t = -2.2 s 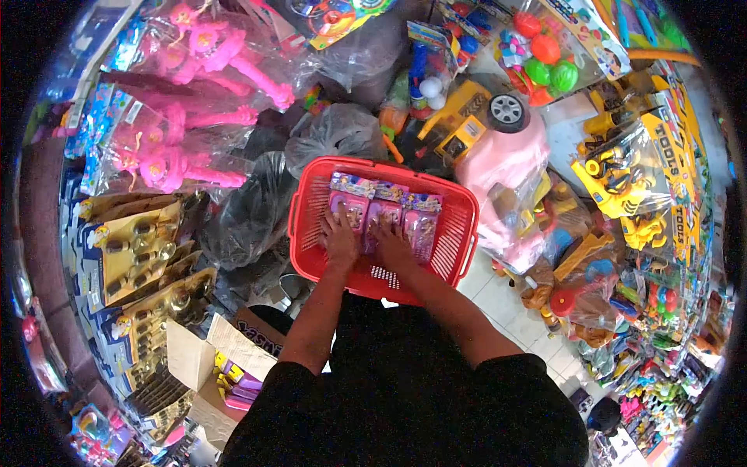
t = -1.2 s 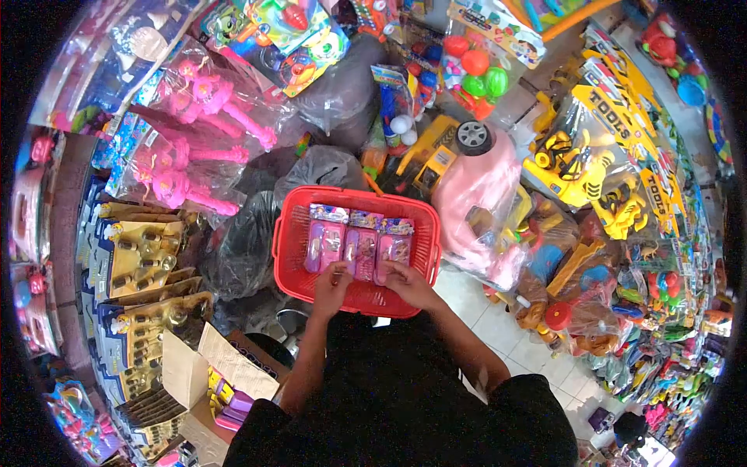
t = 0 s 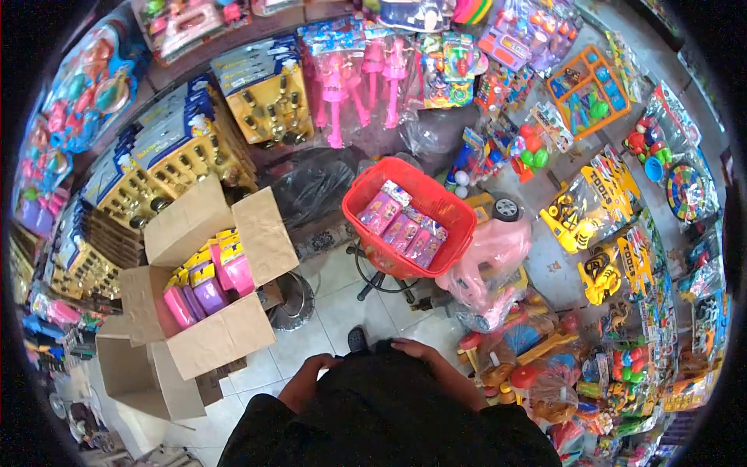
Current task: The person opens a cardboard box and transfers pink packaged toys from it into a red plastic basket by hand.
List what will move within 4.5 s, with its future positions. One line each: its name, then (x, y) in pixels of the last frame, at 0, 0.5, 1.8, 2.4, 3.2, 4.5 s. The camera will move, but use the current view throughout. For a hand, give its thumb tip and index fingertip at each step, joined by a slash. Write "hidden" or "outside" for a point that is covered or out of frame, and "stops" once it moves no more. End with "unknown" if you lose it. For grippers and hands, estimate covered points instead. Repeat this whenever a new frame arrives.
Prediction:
pink toy phone pack: (179, 305) (179, 305) (179, 305) (179, 305) (173, 301) (160, 308)
purple toy phone pack: (209, 292) (209, 292) (209, 292) (209, 292) (209, 292) (178, 280)
left hand: (345, 362)/(335, 366) (335, 394)/(330, 396) (179, 372)/(194, 376) (158, 310)/(155, 304) (171, 307)/(161, 302) (150, 323)/(151, 317)
right hand: (390, 345)/(390, 341) (395, 379)/(394, 380) (208, 375)/(214, 381) (164, 298)/(164, 293) (187, 298)/(180, 293) (179, 291)/(188, 284)

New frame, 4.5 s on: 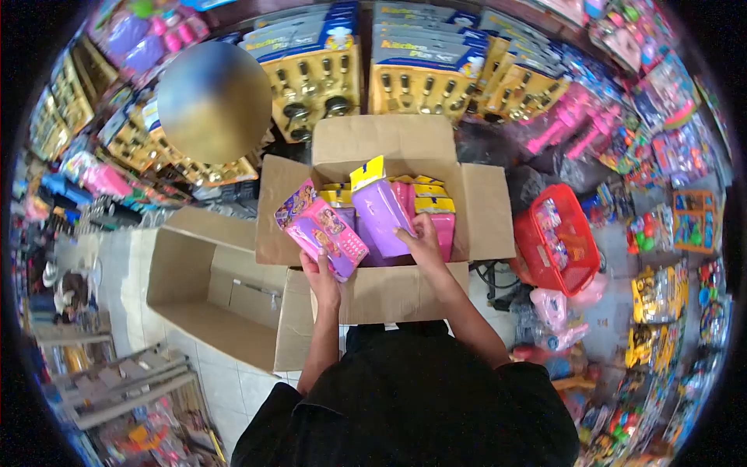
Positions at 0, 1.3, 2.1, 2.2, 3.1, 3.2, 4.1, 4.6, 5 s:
pink toy phone pack: (321, 231) (559, 299) (578, 276) (580, 263) (548, 246) stops
purple toy phone pack: (381, 211) (576, 323) (580, 301) (584, 291) (555, 268) (551, 270) (553, 268) (565, 265) (563, 267)
left hand: (318, 250)/(316, 241) (567, 309)/(565, 302) (588, 281)/(584, 275) (587, 265)/(583, 260) (551, 246)/(545, 237) (551, 246)/(547, 235) (548, 261)/(557, 237) (547, 258)/(557, 235) (583, 264)/(579, 260)
right hand: (395, 229)/(410, 225) (572, 352)/(590, 333) (584, 313)/(598, 305) (590, 301)/(602, 294) (556, 263)/(569, 265) (551, 264)/(562, 267) (553, 262)/(561, 265) (568, 261)/(569, 259) (590, 298)/(582, 290)

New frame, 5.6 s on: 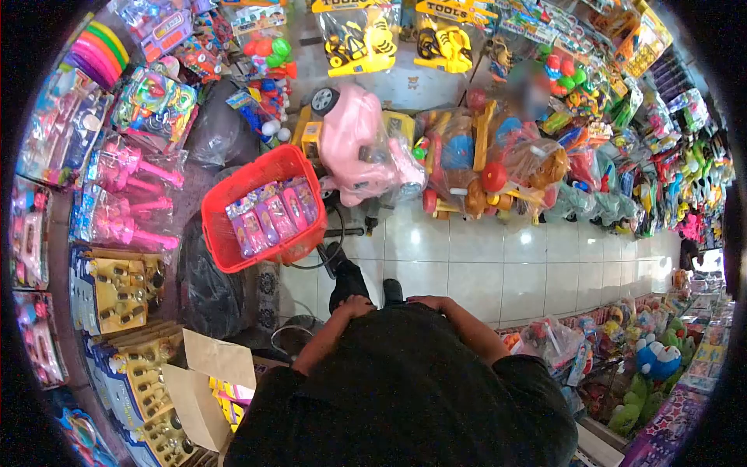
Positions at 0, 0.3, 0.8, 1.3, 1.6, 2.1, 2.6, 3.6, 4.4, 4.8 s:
purple toy phone pack: hidden hidden hidden (255, 421) (255, 421) (255, 421) (255, 421) (257, 424) (252, 433) (230, 457)
left hand: (377, 308)/(372, 303) (387, 330)/(378, 321) (384, 344)/(376, 344) (379, 364)/(376, 361) (369, 392)/(366, 392) (324, 432)/(332, 419) (247, 458)/(245, 456) (262, 447)/(252, 440) (254, 452)/(240, 444) outside
right hand: (412, 312)/(403, 306) (417, 332)/(408, 328) (413, 339)/(403, 337) (400, 364)/(392, 355) (390, 375)/(384, 357) (326, 384)/(335, 387) (250, 447)/(253, 443) (259, 426)/(245, 412) (249, 436)/(242, 423) outside/(221, 456)

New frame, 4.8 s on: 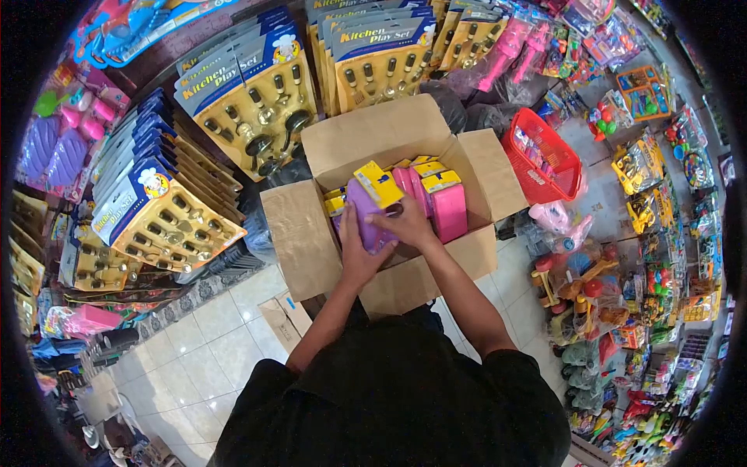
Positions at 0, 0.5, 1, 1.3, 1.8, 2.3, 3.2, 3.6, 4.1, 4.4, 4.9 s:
purple toy phone pack: (372, 210) (296, 232) (306, 239) (312, 234) (389, 227) (487, 247) (576, 243) (573, 193) (560, 171) (558, 150) (549, 148)
purple toy phone pack: (340, 216) (357, 233) (358, 235) (372, 218) (425, 235) (516, 265) (579, 265) (599, 216) (587, 185) (573, 171) (555, 171)
left hand: (387, 234)/(355, 206) (301, 241)/(296, 231) (305, 246)/(303, 237) (315, 241)/(311, 231) (411, 247)/(397, 229) (503, 264)/(487, 246) (582, 243)/(577, 236) (575, 184)/(571, 183) (567, 169)/(555, 162) (565, 151)/(555, 144) (554, 146)/(546, 143)
right hand: (370, 219)/(376, 196) (362, 230)/(369, 219) (360, 241)/(374, 239) (377, 221)/(386, 213) (432, 258)/(443, 222) (522, 293)/(532, 253) (588, 279)/(591, 263) (608, 226)/(603, 213) (594, 190)/(594, 186) (581, 178)/(585, 172) (556, 170)/(564, 166)

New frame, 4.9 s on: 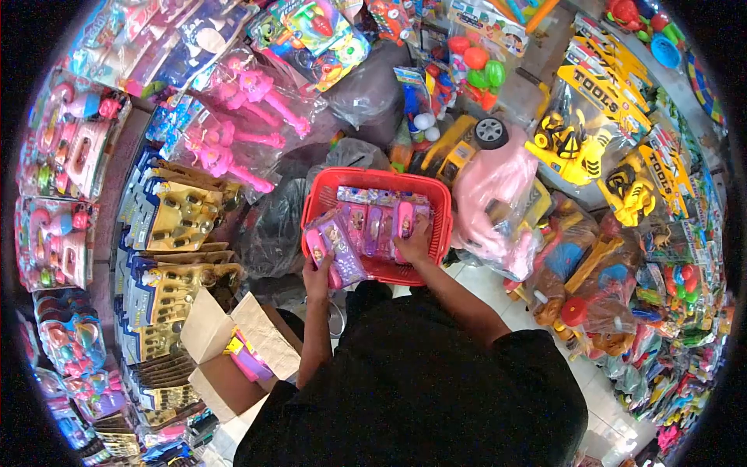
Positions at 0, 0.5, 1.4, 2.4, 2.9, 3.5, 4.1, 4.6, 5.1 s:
purple toy phone pack: (335, 249) (347, 231) (386, 223) stops
left hand: (330, 253)/(326, 247) (343, 234)/(339, 230) (382, 232)/(368, 211) (362, 237)/(362, 229) (366, 292)/(371, 304) (384, 353)/(384, 352) (391, 377)/(387, 371) (392, 397)/(384, 395) (364, 418)/(365, 411)
right hand: (397, 237)/(419, 214) (398, 237)/(425, 218) (400, 239)/(421, 225) (394, 259)/(393, 254) (390, 306)/(390, 304) (408, 340)/(410, 333) (411, 380)/(412, 370) (414, 411)/(412, 403) (389, 421)/(390, 408)

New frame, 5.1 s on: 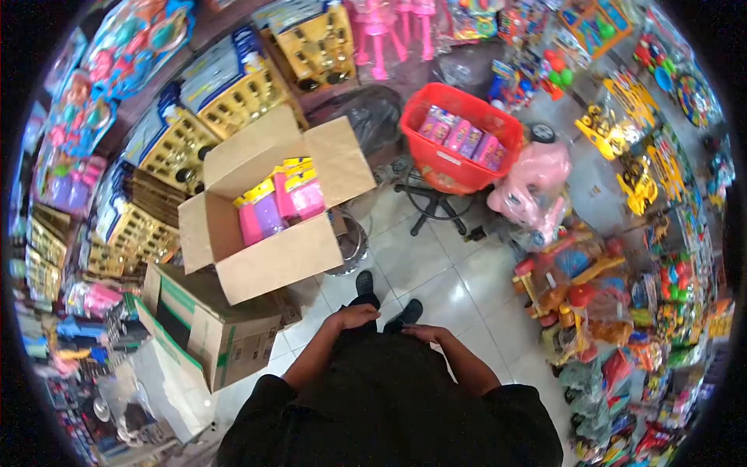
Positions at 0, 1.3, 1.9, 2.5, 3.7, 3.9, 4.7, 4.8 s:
pink toy phone pack: (306, 195) (303, 193) (310, 199) (264, 183) (239, 195) (235, 196) (290, 177) (303, 177)
purple toy phone pack: hidden hidden hidden (278, 173) (306, 184) (310, 186) (354, 194) (363, 195)
left hand: (378, 315)/(377, 314) (265, 215)/(267, 217) (301, 203)/(297, 199) (250, 190)/(248, 185) (224, 201)/(230, 197) (220, 201)/(225, 197) (266, 183)/(273, 173) (282, 185)/(287, 173)
right hand: (402, 333)/(400, 325) (287, 210)/(298, 188) (300, 192)/(303, 179) (268, 207)/(279, 175) (298, 205)/(316, 172) (304, 198)/(313, 171) (368, 195)/(369, 187) (384, 196)/(380, 189)

